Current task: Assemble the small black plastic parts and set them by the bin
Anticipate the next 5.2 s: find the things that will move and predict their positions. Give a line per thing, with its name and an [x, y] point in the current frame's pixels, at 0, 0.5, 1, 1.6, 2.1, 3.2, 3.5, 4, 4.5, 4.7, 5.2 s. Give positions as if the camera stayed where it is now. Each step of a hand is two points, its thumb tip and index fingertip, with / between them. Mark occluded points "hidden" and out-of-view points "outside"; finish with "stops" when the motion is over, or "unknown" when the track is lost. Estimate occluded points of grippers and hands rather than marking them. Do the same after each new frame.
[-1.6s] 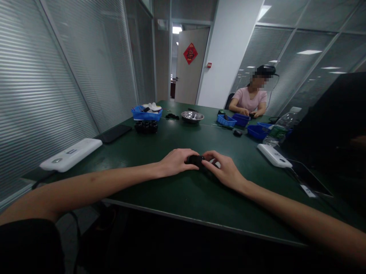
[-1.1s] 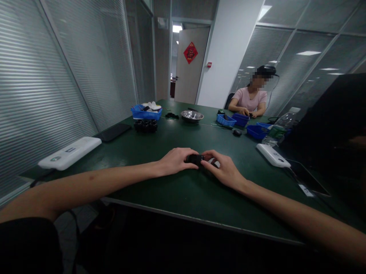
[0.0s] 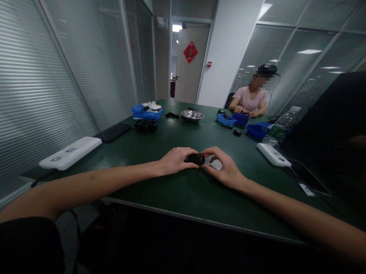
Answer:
left hand: [199, 168]/[200, 157] [199, 169]/[200, 157] [199, 168]/[200, 157] [199, 168]/[200, 156] [199, 168]/[200, 157] [199, 168]/[200, 157] [199, 167]/[200, 156] [197, 159]/[197, 151] [196, 160]/[197, 148] stops

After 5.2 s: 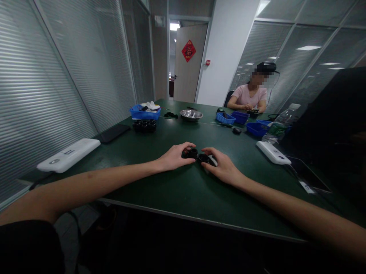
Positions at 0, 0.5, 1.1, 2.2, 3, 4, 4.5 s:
black plastic assembly: [196, 155] [196, 156] [196, 156] [210, 150] [249, 139] hidden hidden
left hand: [195, 161]/[197, 148] [196, 161]/[197, 148] [196, 163]/[198, 149] [195, 163]/[199, 143] [187, 148]/[192, 141] [142, 121]/[134, 124] [154, 134]/[149, 137]
right hand: [204, 163]/[202, 152] [203, 164]/[202, 152] [204, 163]/[202, 151] [210, 155]/[208, 146] [246, 141]/[250, 134] [235, 143]/[235, 134] [230, 143]/[230, 134]

